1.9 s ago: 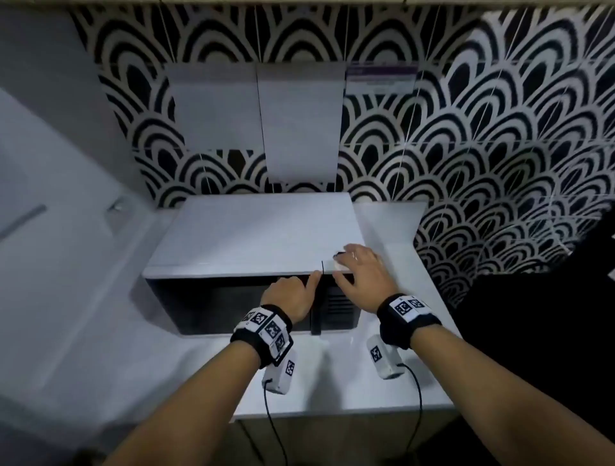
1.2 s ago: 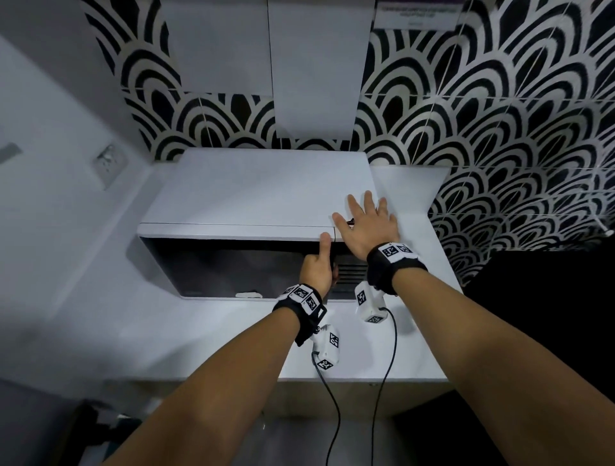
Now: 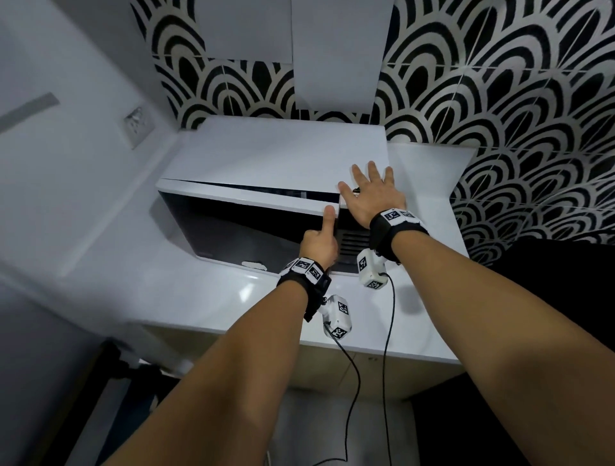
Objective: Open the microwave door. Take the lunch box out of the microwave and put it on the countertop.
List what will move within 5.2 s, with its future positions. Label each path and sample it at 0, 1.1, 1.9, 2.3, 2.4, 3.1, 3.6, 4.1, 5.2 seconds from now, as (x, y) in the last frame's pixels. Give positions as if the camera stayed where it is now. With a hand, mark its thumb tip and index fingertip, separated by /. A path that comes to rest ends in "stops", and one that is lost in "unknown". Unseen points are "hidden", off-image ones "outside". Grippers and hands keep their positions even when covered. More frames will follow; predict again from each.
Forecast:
microwave door with dark window: (252, 229) (199, 256) (156, 290) (122, 290) (115, 291) (192, 258) stops
clear lunch box of rice: hidden (263, 222) (263, 222) (263, 222) (263, 222) (263, 222) (261, 224) (263, 228) (419, 290)
left hand: (334, 204)/(333, 247) (261, 274)/(223, 235) (141, 291)/(110, 268) (130, 259)/(92, 233) (157, 239)/(127, 210) (258, 221)/(243, 211) (243, 218)/(238, 229) (241, 226)/(237, 236) (403, 275)/(401, 285)
right hand: (342, 185)/(356, 166) (341, 188)/(354, 171) (342, 186)/(355, 170) (342, 186)/(354, 169) (342, 185)/(355, 168) (274, 234)/(285, 231) (276, 221)/(283, 234) (283, 240)/(291, 241) (455, 263)/(442, 269)

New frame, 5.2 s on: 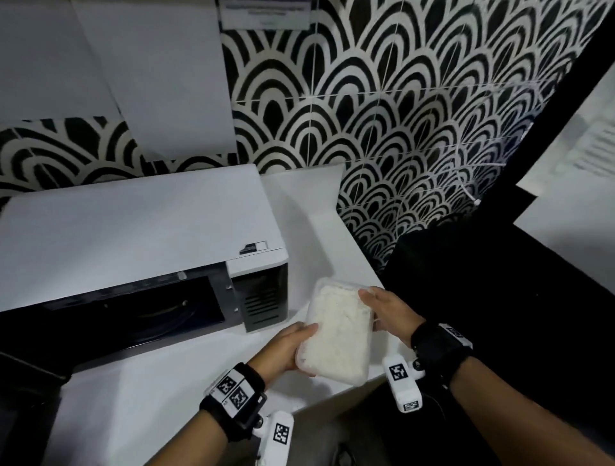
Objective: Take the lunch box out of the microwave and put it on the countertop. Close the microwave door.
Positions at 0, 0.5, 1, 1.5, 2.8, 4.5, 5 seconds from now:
microwave door with dark window: (21, 408) (21, 408) (21, 408) (21, 408) (21, 408) outside (59, 453)
clear lunch box of rice: (338, 331) (353, 275) (334, 251) (323, 246) stops
left hand: (320, 326)/(321, 330) (338, 260)/(335, 273) (313, 242)/(312, 251) (297, 248)/(301, 253) (327, 251)/(310, 238) outside outside
right hand: (361, 292)/(352, 300) (361, 256)/(354, 267) (349, 243)/(345, 245) (337, 239)/(333, 244) (337, 223)/(342, 214) (226, 264)/(246, 239) (227, 261)/(249, 230)

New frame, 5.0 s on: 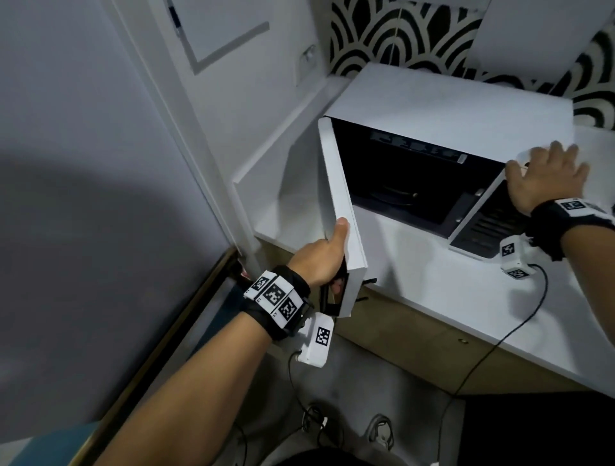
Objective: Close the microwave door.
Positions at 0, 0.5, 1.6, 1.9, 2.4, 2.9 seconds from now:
microwave door with dark window: (338, 216) (396, 193) (410, 174) stops
left hand: (345, 217)/(345, 279) (453, 218)/(455, 254) (485, 180)/(484, 221) (487, 176)/(485, 219) (490, 173)/(489, 212) (509, 142)/(466, 180)

